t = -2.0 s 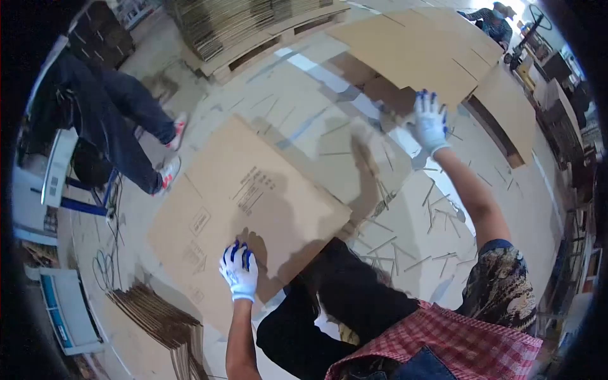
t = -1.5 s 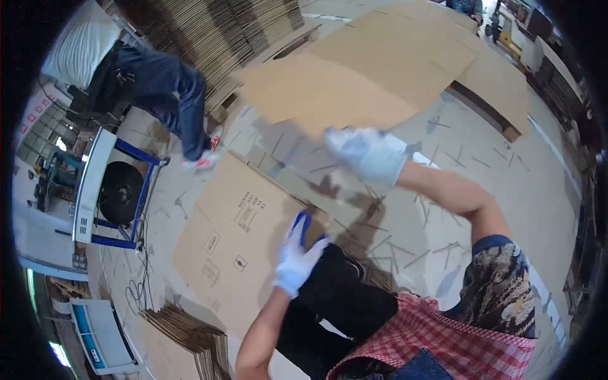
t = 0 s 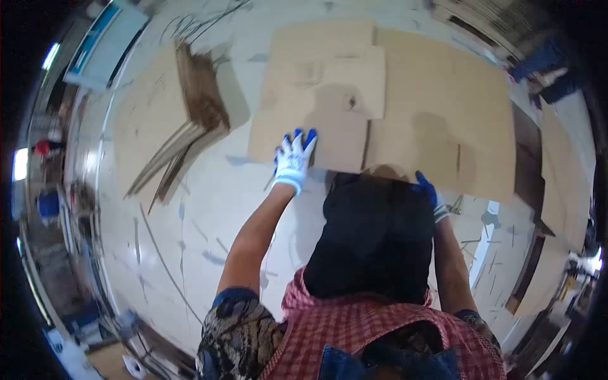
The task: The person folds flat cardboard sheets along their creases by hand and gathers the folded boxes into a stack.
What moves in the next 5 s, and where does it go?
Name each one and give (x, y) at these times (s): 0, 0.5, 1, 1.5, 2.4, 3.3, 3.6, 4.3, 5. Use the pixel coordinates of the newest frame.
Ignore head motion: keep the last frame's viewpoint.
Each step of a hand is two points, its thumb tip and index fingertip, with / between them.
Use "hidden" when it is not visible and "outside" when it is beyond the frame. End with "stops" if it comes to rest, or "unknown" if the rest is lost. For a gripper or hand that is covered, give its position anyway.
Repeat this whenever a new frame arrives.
printed cardboard box sheet: (380, 106) (353, 80) (315, 82) (357, 83) (382, 107) (370, 95) (368, 94) (366, 96) (368, 87)
left hand: (303, 159)/(313, 132) (242, 156)/(241, 150) (225, 183)/(228, 181) (264, 166)/(254, 149) (327, 171)/(338, 149) (258, 71)/(248, 76) (259, 60)/(258, 74) (258, 67)/(250, 83) (375, 114)/(384, 105)
right hand: (416, 175)/(405, 180) (394, 63)/(395, 51) (351, 33)/(355, 31) (479, 82)/(469, 77) (433, 178)/(433, 156) (443, 94)/(458, 93) (440, 96)/(445, 91) stops

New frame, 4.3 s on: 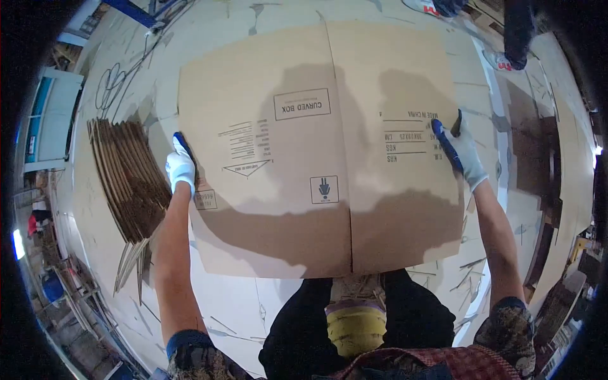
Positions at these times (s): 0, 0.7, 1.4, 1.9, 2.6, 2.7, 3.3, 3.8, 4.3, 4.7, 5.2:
printed cardboard box sheet: (331, 152) (330, 144) (333, 164) (338, 194) (393, 185) (393, 185) (393, 185) (393, 185) (393, 185) (393, 185) hidden
printed cardboard box sheet: hidden (580, 176) (580, 176) (580, 176) (580, 176) (580, 176) (593, 230) (571, 244) (561, 320) (476, 326) (338, 213)
left hand: (179, 137)/(180, 156) (349, 190)/(360, 173) (351, 200)/(355, 178) (315, 270)/(313, 253) (289, 278)/(284, 264) (269, 297)/(267, 285) (375, 372)/(386, 362) outside (505, 309)/(505, 294) (274, 333)/(272, 317) (242, 253)/(245, 255)
right hand: (436, 122)/(444, 107) (437, 125)/(447, 108) (382, 165)/(398, 116) (425, 185)/(458, 150) (504, 221)/(532, 203) (534, 233)/(556, 224) (545, 233)/(549, 227) (552, 257)/(545, 254) (524, 322)/(517, 308) (532, 299)/(534, 275) (424, 245)/(427, 237)

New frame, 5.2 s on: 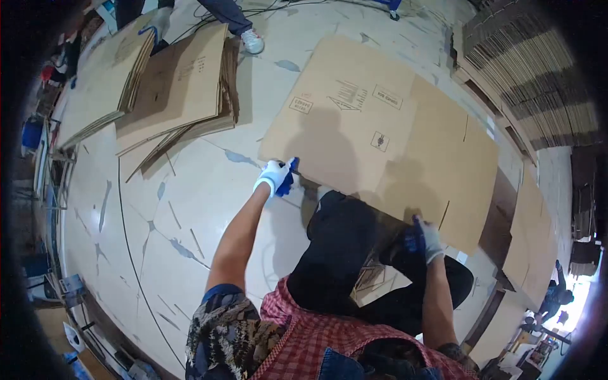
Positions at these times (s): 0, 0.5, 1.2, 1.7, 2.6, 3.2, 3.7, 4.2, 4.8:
printed cardboard box sheet: (389, 142) (389, 135) (375, 131) (392, 137) (427, 162) (386, 144) (393, 128) (387, 128) (387, 134)
left hand: (293, 159)/(290, 165) (307, 83)/(293, 81) (298, 52)/(299, 69) (308, 63)/(292, 62) (336, 182)/(353, 160) (335, 194)/(351, 167) (390, 161)/(396, 152) (390, 160)/(392, 158) (386, 161)/(387, 158)
right hand: (413, 216)/(414, 218) (402, 134)/(411, 139) (402, 149)/(397, 142) (400, 148)/(398, 141) (474, 234)/(473, 229) (399, 222)/(396, 198) (419, 207)/(423, 186) (456, 164)/(456, 169) (402, 158)/(409, 131)

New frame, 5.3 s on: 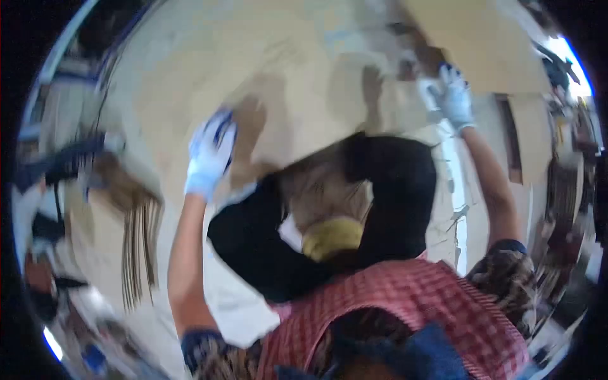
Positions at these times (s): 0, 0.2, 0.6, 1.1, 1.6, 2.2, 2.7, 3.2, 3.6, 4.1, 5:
printed cardboard box sheet: (485, 47) (485, 47) (502, 53) (465, 51) (429, 57) (243, 93) (260, 86) (264, 70) (263, 72) (281, 80) (228, 111)
left hand: (232, 127)/(230, 114) (269, 147)/(270, 131) (286, 148)/(285, 137) (289, 132)/(288, 124) (341, 81)/(339, 68) (202, 191)/(212, 188) (218, 167)/(198, 155) (239, 142)/(217, 108) (238, 143)/(217, 111) (235, 138)/(216, 107) (246, 185)/(240, 161)
right hand: (431, 88)/(443, 64) (450, 85)/(467, 67) (476, 87)/(482, 69) (483, 100)/(474, 96) (504, 149)/(486, 124) (353, 120)/(352, 100) (362, 112)/(367, 102) outside outside (453, 94)/(461, 100) (303, 158)/(281, 142)

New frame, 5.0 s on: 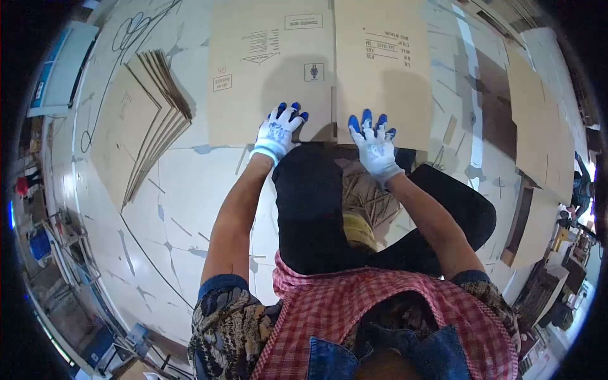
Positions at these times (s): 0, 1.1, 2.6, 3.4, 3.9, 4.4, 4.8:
printed cardboard box sheet: (325, 66) (322, 60) (328, 45) (488, 116) (488, 116) (488, 116) hidden
printed cardboard box sheet: (541, 123) (541, 123) (541, 123) (564, 174) (506, 134) (486, 91) (350, 53)
left hand: (299, 140)/(306, 116) (195, 44)/(189, 61) (334, 84)/(337, 80) (446, 126)/(458, 124) (440, 153)/(438, 150) (438, 85)/(443, 78) (247, 115)/(259, 117)
right hand: (364, 144)/(353, 119) (407, 48)/(420, 49) (404, 45)/(415, 44) (581, 173)/(586, 166) (506, 174)/(502, 166) (519, 201)/(514, 183) (425, 139)/(419, 121)

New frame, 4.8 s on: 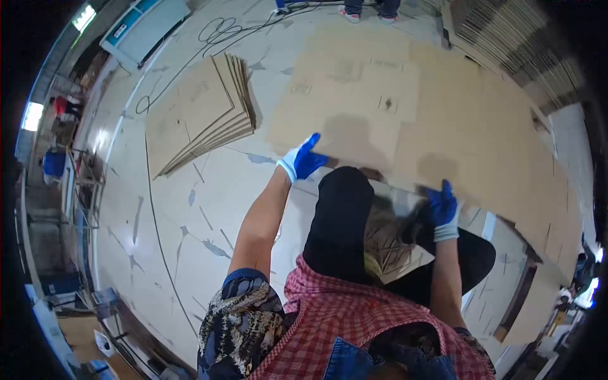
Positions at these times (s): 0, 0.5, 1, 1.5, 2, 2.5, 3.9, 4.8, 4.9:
printed cardboard box sheet: (404, 114) (402, 126) (428, 145) (444, 133) (435, 135) (388, 121) (418, 110) stops
printed cardboard box sheet: hidden (548, 200) (548, 200) (548, 200) (548, 200) (548, 200) (548, 200) (532, 219) (514, 185)
left hand: (317, 136)/(323, 144) (305, 150)/(294, 157) (338, 164)/(348, 152) (341, 163)/(353, 152) (342, 161)/(355, 152) (345, 167)/(353, 151) (377, 140)/(381, 133) (483, 220)/(489, 202) (480, 203)/(481, 190)
right hand: (446, 191)/(444, 177) (419, 188)/(414, 190) (450, 203)/(459, 187) (457, 194)/(459, 184) (486, 220)/(483, 217) (399, 189)/(397, 169) (445, 154)/(453, 135) (506, 230)/(521, 213) (508, 244)/(526, 231)

